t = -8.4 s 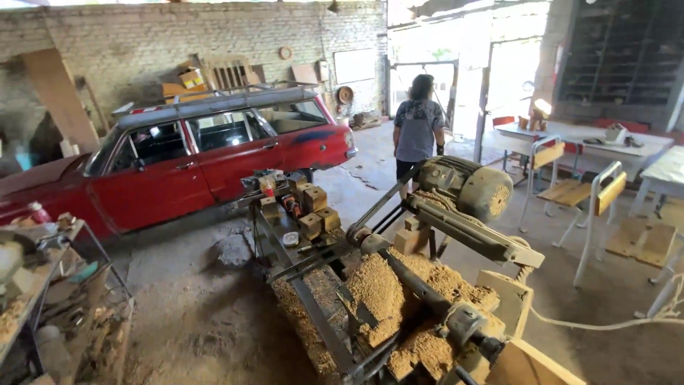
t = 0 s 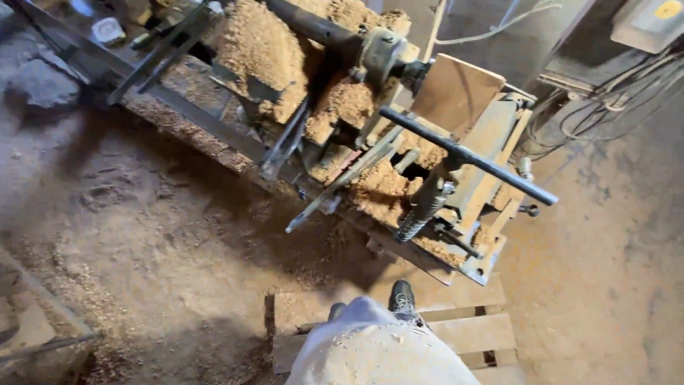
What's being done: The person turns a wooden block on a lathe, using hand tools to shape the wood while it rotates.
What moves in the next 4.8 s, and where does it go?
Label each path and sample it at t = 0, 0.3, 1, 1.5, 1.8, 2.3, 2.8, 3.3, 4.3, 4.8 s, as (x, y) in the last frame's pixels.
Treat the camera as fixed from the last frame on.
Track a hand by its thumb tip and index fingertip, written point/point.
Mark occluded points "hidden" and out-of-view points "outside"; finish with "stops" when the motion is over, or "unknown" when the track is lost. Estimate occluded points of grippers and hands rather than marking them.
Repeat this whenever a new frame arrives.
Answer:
square wooden block: (456, 98) (456, 98) (456, 98) (456, 98) (456, 98) (448, 100) (465, 91) (453, 99) (453, 107) (450, 111)

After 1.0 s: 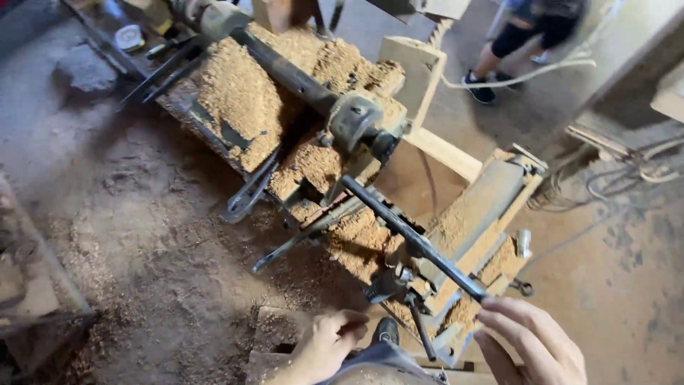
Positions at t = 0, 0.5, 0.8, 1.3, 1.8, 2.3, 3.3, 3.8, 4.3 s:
square wooden block: (430, 174) (430, 174) (430, 174) (423, 178) (434, 178) (426, 179) (428, 185) stops
left hand: (361, 328)/(367, 323) (339, 289)/(340, 276) (306, 276)/(310, 262) (352, 304)/(356, 295) (446, 257)/(433, 199) (464, 224)/(471, 165) (439, 224)/(477, 158) stops
right hand: (476, 326)/(476, 311) (442, 291)/(451, 258) (462, 253)/(475, 192) (475, 183)/(456, 188) (465, 206)/(482, 170) (450, 197)/(453, 157) (452, 197)/(460, 159) stops

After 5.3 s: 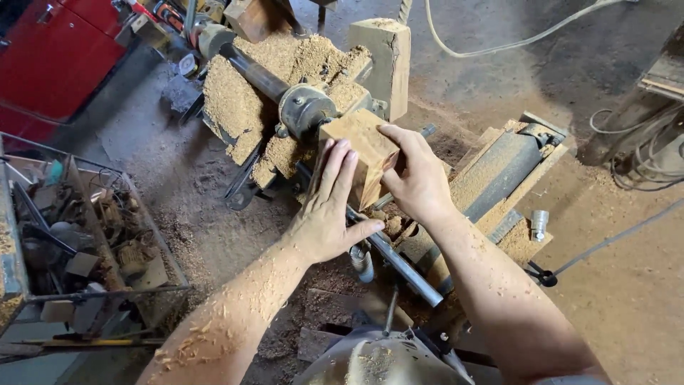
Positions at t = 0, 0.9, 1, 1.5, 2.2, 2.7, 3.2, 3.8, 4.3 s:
left hand: (383, 226)/(356, 152) (378, 229)/(350, 161) (385, 238)/(358, 168) (330, 310)/(323, 267) (267, 296)/(281, 289) (296, 240)/(303, 232) (320, 222)/(327, 229) (327, 234)/(337, 241) (336, 239)/(338, 226)
right hand: (388, 168)/(381, 125) (386, 168)/(376, 127) (389, 169)/(383, 125) (408, 203)/(396, 210) (382, 252)/(400, 273) (392, 252)/(407, 265) (394, 251)/(412, 259) (401, 252)/(418, 267) (398, 255)/(414, 270)

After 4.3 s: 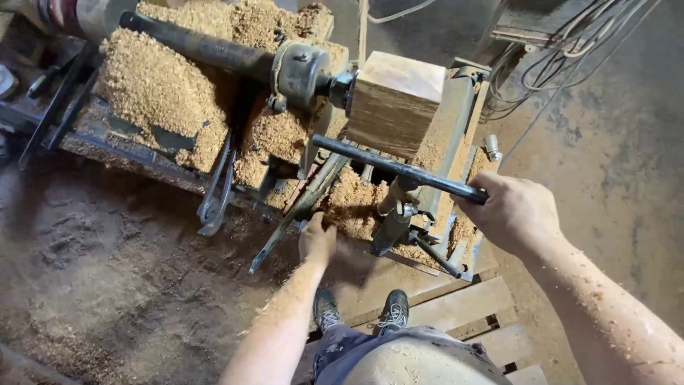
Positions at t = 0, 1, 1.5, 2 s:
flat metal turning tool: hidden (315, 243) (272, 327) (344, 313)
left hand: (330, 228)/(325, 215) (313, 271)/(314, 299) (274, 366)/outside (283, 315)/(287, 300)
right hand: (457, 195)/(474, 204) (455, 194)/(464, 196) (365, 242)/(364, 193) (375, 327)/(371, 323)

